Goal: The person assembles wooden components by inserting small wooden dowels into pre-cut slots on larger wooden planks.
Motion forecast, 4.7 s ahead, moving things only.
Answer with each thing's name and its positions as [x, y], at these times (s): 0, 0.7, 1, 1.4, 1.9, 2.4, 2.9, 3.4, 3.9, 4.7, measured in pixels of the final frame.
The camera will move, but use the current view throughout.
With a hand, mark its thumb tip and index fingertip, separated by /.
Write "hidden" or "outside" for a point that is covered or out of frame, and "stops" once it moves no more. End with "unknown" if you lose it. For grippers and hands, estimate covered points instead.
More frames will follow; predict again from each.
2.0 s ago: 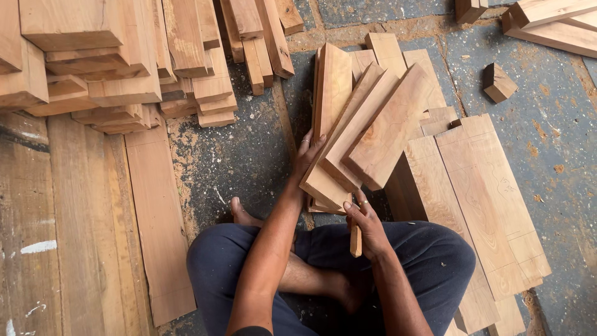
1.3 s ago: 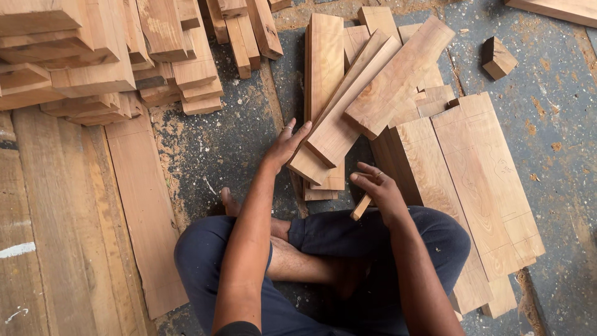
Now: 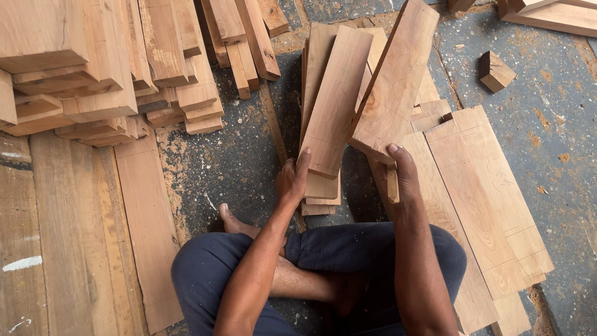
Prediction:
small wooden marking stick: [393, 185] [351, 211] [346, 192] [351, 182] [347, 189] [342, 190] [368, 174] [351, 174] [356, 164] [329, 210]
thick wooden plank with dark knot: [396, 81] [346, 106] [346, 111] [330, 110] [324, 117] [320, 118] [320, 116] [336, 122] [313, 134] [331, 143]
smooth pinkish wooden plank: [337, 100] [322, 113] [321, 118] [309, 113] [300, 122] stops
pale tan wooden plank: [316, 89] [317, 96] [317, 96] [306, 115] [300, 124] hidden hidden hidden hidden hidden
left hand: [306, 152]/[299, 165] [299, 153]/[288, 149] [312, 160]/[300, 152] [321, 171]/[304, 157] [335, 198]/[297, 158] [334, 192]/[297, 158] [326, 187]/[302, 160] [334, 192]/[313, 166] [323, 199]/[321, 194] [348, 207]/[322, 182]
right hand: [393, 148]/[384, 148] [335, 183]/[343, 188] [339, 165]/[353, 159] [338, 156]/[346, 140] [337, 158]/[337, 151] [335, 156]/[335, 146] [373, 150]/[362, 158] [367, 178]/[362, 172] [365, 180]/[357, 171] [323, 216]/[337, 205]

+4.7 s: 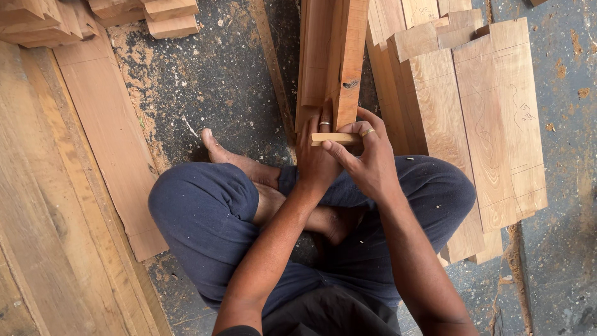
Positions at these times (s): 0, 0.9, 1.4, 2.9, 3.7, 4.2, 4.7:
small wooden marking stick: [336, 139] [328, 82] hidden outside outside [385, 18] [401, 114]
thick wooden plank with dark knot: [351, 51] [339, 55] [340, 77] [347, 71] [349, 82] [346, 73] [335, 62]
left hand: [355, 137]/[330, 104] [347, 125]/[322, 96] [349, 137]/[319, 95] [365, 41]/outside [362, 41]/[335, 1] [357, 40]/outside [347, 33]/[317, 8]
right hand: [328, 145]/[345, 133] [311, 98]/[343, 74] unknown

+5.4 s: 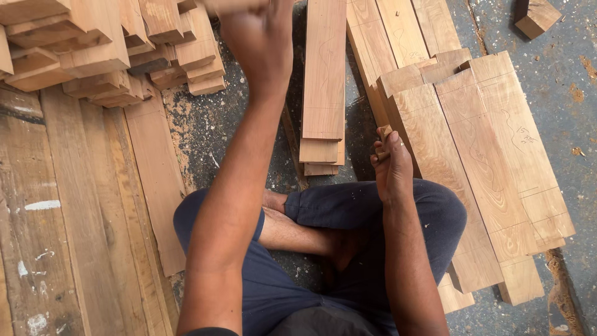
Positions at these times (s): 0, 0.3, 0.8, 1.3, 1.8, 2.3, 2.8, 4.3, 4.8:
small wooden marking stick: [383, 137] [370, 136] [341, 163] [344, 167] [364, 141] [352, 143] [322, 138] [320, 139] [324, 130]
thick wooden plank with dark knot: [305, 89] [295, 81] [308, 114] [325, 108] [303, 88] [330, 92] [334, 105] stops
right hand: [396, 133]/[382, 129] [380, 133]/[370, 137] [348, 156]/[337, 158] [352, 162]/[337, 155] [371, 136]/[368, 145] [351, 143]/[355, 142] [340, 136]/[332, 132] [308, 144]/[331, 132] [314, 132]/[335, 115]

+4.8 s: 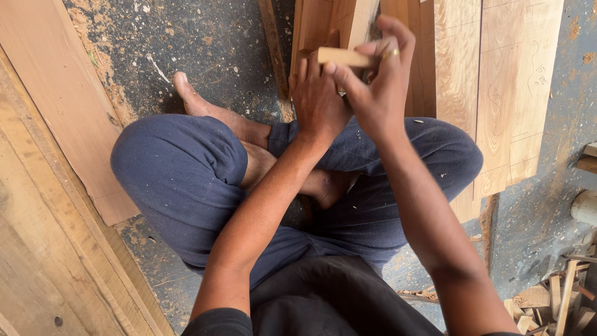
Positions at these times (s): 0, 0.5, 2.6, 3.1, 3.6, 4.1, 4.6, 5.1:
small wooden marking stick: [347, 58] hidden hidden [379, 237] [508, 262] [517, 227] [504, 208] [507, 189]
thick wooden plank with dark knot: [359, 21] [349, 37] [366, 30] [339, 41] [568, 124] [543, 123] [538, 103] [538, 82]
left hand: [354, 83]/[331, 45] [349, 115]/[324, 73] [380, 36]/outside [362, 46]/[343, 26] [588, 156]/[555, 102] [413, 115]/[404, 92] [335, 108]/[333, 91] [327, 105]/[323, 91]
right hand: [334, 59]/[366, 36] outside unknown

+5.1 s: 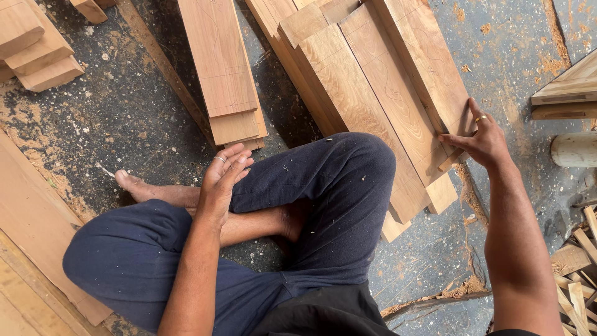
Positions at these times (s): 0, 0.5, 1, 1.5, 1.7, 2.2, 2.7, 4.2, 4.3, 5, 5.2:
small wooden marking stick: [451, 159] [399, 151] [247, 141] [252, 151] [284, 93] [251, 143] [232, 153] hidden hidden [279, 122] [276, 120]
smooth pinkish wooden plank: [216, 45] [216, 45] [208, 52] [197, 81] [211, 87] [225, 92] [221, 105] [226, 112] [229, 122] [219, 111] [220, 109]
left hand: [242, 158]/[242, 147] [209, 141]/[207, 132] [216, 114]/[204, 108] [225, 133]/[198, 128] [243, 140]/[211, 125] [269, 147]/[227, 125] [261, 142]/[235, 128] [254, 139]/[212, 117] [254, 137]/[219, 117] [248, 146]/[213, 133] [252, 154]/[213, 143]
right hand: [439, 143]/[473, 101] [404, 107]/[413, 82] [238, 108]/[252, 90] [243, 118]/[251, 115] [291, 92]/[284, 99] [266, 149]/[258, 136] [221, 162]/[242, 146] unknown

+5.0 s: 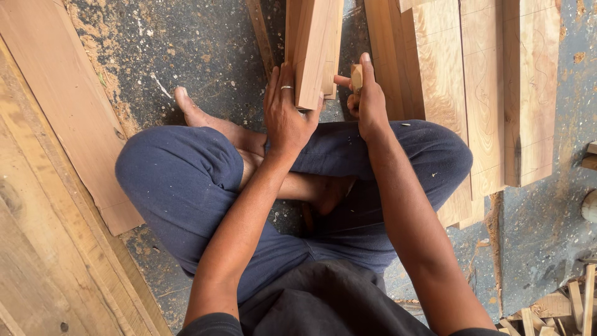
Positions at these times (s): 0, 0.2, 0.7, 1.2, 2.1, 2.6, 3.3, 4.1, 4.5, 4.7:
small wooden marking stick: [356, 78] [356, 75] [342, 46] [331, 36] [307, 45] [300, 22] [371, 48] [455, 254] [334, 236] [313, 212]
smooth pinkish wooden plank: [314, 42] [319, 42] [297, 104] [301, 90] [307, 116] [302, 113] [308, 104] [386, 106] [349, 73] [331, 56]
left hand: [320, 94]/[289, 65] [322, 105]/[285, 76] [304, 213]/[272, 186] [296, 199]/[267, 156] [325, 98]/[298, 52] [322, 93]/[295, 50] [327, 96]/[292, 65] [360, 108]/[418, 67] [320, 71]/[350, 45] [319, 115]/[313, 83]
right hand: [370, 56]/[349, 82] [371, 55]/[348, 74] [361, 59]/[349, 57] [345, 57]/[344, 36] [286, 40]/[318, 33] [291, 23]/[317, 11] [381, 41]/[371, 51] [476, 200]/[407, 168] [343, 193]/[341, 181] [320, 171]/[325, 162]

